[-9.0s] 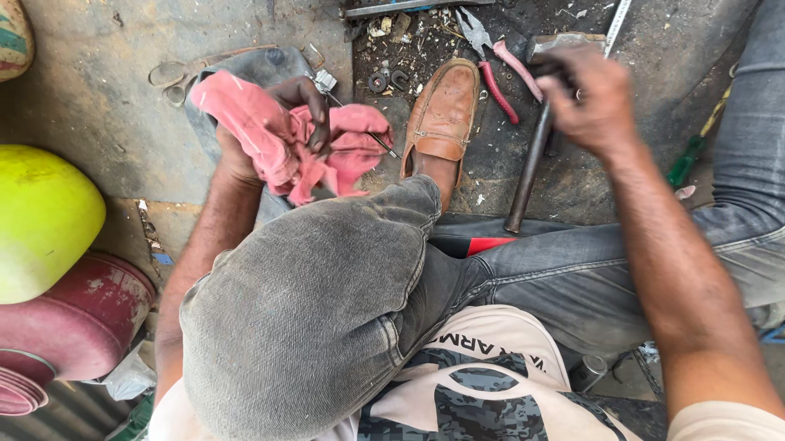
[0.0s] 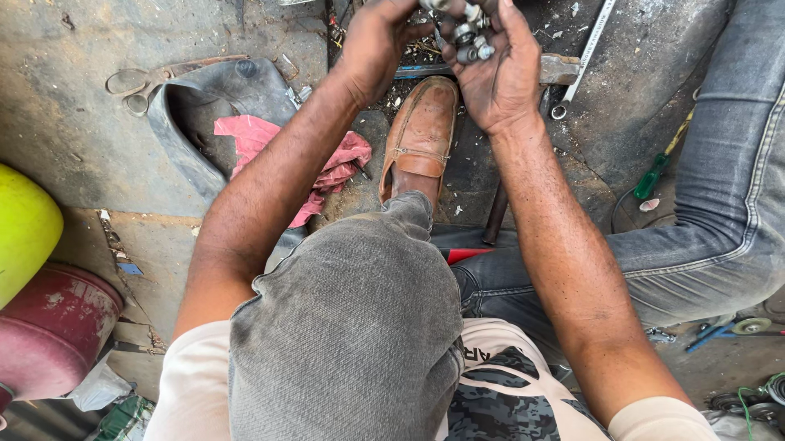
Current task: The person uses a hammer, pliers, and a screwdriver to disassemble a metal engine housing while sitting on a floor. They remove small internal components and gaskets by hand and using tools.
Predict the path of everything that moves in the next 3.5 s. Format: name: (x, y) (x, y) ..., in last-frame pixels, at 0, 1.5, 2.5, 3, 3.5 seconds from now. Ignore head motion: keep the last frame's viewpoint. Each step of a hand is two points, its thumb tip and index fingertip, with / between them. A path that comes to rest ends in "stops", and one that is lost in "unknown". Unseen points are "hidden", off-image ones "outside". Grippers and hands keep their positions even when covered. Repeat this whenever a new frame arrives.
left hand: outside (405, 56)/(391, 9) unknown
right hand: (511, 3)/(476, 3) outside (539, 113)/(542, 97) (551, 107)/(553, 95) outside

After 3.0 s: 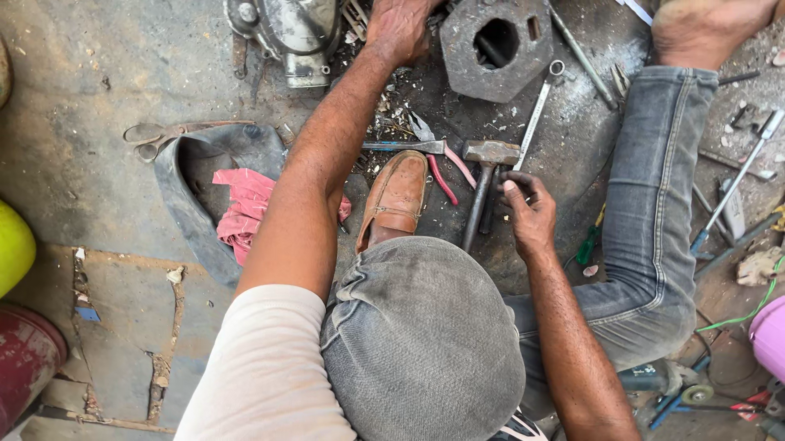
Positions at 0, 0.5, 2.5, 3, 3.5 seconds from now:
small curved metal part: hidden hidden (384, 99) (386, 95) (394, 83)
right hand: (508, 184)/(509, 175) (503, 29)/outside (429, 30)/outside unknown

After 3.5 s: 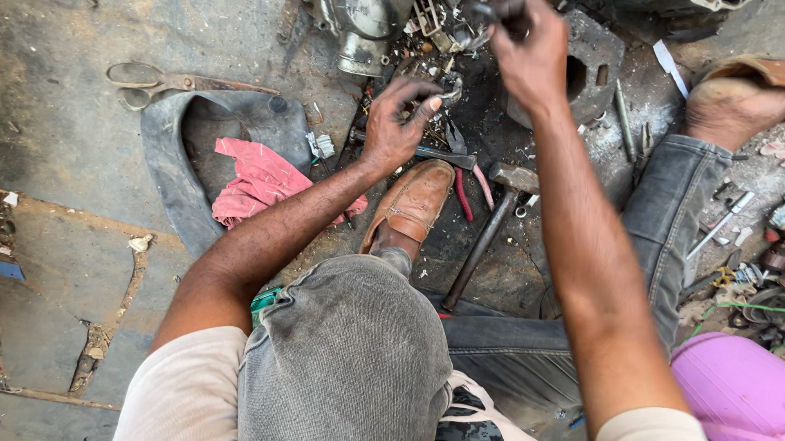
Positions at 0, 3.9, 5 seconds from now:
left hand: (440, 104)/(437, 95) (453, 33)/(461, 9) (444, 125)/(438, 111)
right hand: (491, 26)/(496, 13) (465, 86)/(463, 62) unknown

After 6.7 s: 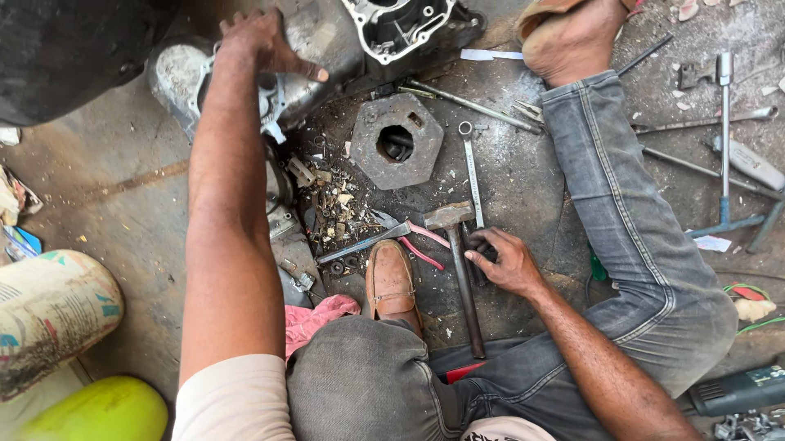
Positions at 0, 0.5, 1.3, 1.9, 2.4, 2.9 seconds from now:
pink cloth rag: (315, 318) (315, 318) (315, 318) (315, 318) (315, 318) (287, 342)
metal engine housing: (331, 51) (335, 66) (340, 90) hidden hidden hidden

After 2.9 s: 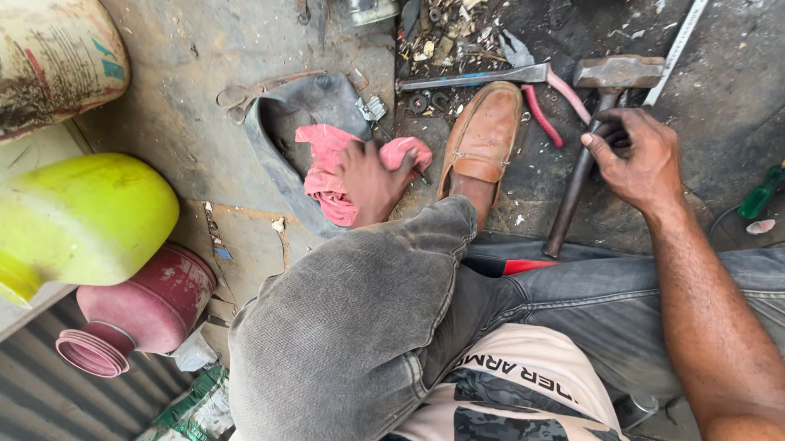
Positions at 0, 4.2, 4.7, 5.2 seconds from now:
pink cloth rag: (337, 172) (411, 182) stops
crumpled pink striped rag: hidden (434, 62) (315, 248) (291, 192)
blue steel chisel: (472, 80) (472, 80) (472, 80) (505, 82)
left hand: (411, 154)/(376, 148) (518, 100)/(493, 68) (353, 240)/(347, 235) (466, 91)/(467, 76)
right hand: (588, 140)/(604, 123) outside unknown

